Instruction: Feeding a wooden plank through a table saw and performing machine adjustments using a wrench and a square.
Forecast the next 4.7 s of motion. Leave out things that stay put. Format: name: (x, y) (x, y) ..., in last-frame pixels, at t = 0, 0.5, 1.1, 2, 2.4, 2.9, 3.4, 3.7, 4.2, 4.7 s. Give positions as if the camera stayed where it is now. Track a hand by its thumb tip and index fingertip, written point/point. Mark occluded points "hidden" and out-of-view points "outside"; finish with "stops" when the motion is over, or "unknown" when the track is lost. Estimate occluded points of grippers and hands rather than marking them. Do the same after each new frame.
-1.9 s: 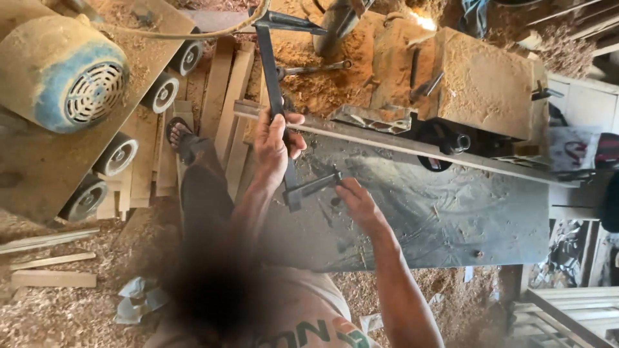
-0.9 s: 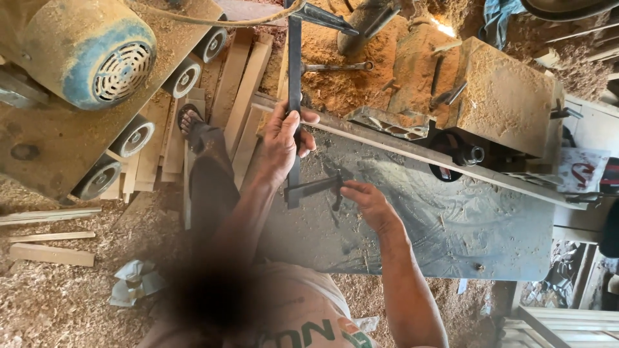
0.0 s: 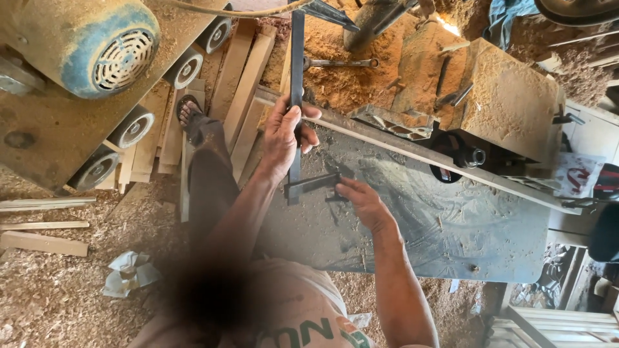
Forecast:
black metal F-clamp: (296, 99) (290, 99) (287, 99) (285, 90) (289, 85) (306, 36) (275, 29) (262, 44) (263, 51) (266, 53)
left hand: (295, 109)/(301, 93) (290, 107)/(296, 93) (289, 106)/(293, 92) (285, 97)/(293, 91) (295, 93)/(298, 89) (319, 32)/(307, 35) (302, 39)/(309, 28) (296, 60)/(288, 35) (300, 63)/(292, 46) (298, 61)/(287, 43)
right hand: (331, 186)/(331, 180) (331, 186)/(330, 183) (326, 190)/(335, 185) (304, 183)/(302, 192) (304, 187)/(323, 181) (354, 107)/(366, 103) (327, 19)/(333, 28) (307, 26)/(310, 30) (298, 29)/(303, 35) (294, 29)/(300, 37)

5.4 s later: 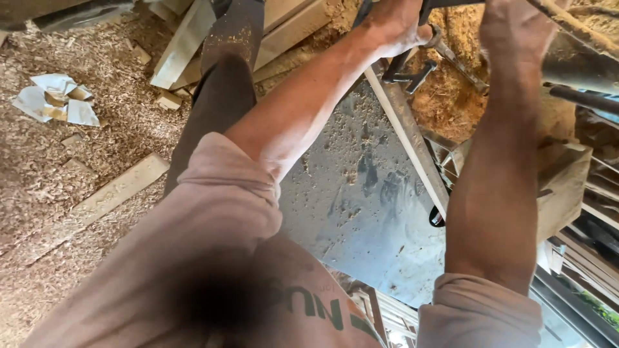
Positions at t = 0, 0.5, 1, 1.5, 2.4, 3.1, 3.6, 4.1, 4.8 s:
black metal F-clamp: (426, 8) outside outside (450, 2) outside (451, 8) (461, 7) (464, 5) (442, 4)
left hand: (419, 36)/(417, 22) (432, 31)/outside (441, 24)/(438, 9) (445, 26)/(444, 7) (440, 26)/outside (435, 20)/(428, 2) (451, 25)/outside (451, 22)/outside (415, 11)/(404, 8)
right hand: (508, 23)/(496, 29) outside outside (456, 79)/(466, 39) (420, 64)/(421, 50) (432, 66)/(444, 50) (428, 71)/(433, 43) (441, 57)/(437, 40) (428, 61)/(433, 39)

